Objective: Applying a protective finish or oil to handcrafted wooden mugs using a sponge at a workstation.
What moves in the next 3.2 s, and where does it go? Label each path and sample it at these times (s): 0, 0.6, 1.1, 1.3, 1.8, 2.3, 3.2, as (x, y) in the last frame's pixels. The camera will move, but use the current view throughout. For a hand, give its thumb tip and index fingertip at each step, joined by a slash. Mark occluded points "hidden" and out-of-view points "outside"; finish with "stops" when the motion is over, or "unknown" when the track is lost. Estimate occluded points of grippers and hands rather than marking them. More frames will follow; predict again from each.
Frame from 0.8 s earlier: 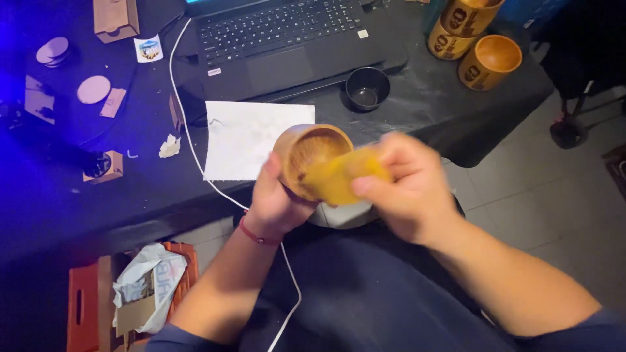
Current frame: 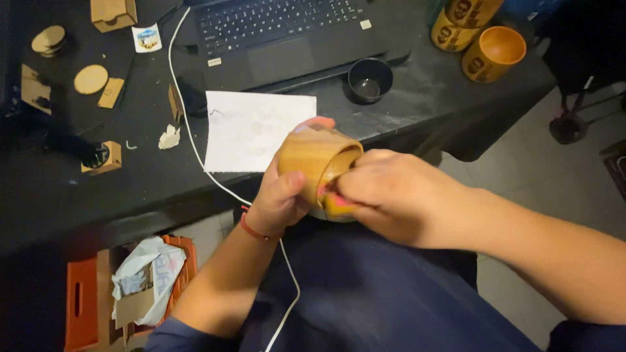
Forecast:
engraved wooden mug: (318, 167) (316, 159) (308, 157) (316, 163) (330, 162) (319, 164) (313, 157)
yellow sponge: (337, 203) (333, 192) (355, 163) (356, 167) (348, 192) (340, 202) (359, 163)
left hand: (305, 178)/(330, 124) (308, 179)/(323, 116) (302, 189)/(307, 113) (322, 207)/(308, 119) (305, 145)/(309, 108) (319, 173)/(316, 122) (334, 179)/(303, 108)
right hand: (331, 206)/(362, 208) (330, 195)/(359, 201) (356, 174)/(375, 176) (344, 178)/(373, 182) (337, 201)/(365, 200) (337, 196)/(367, 203) (345, 174)/(378, 183)

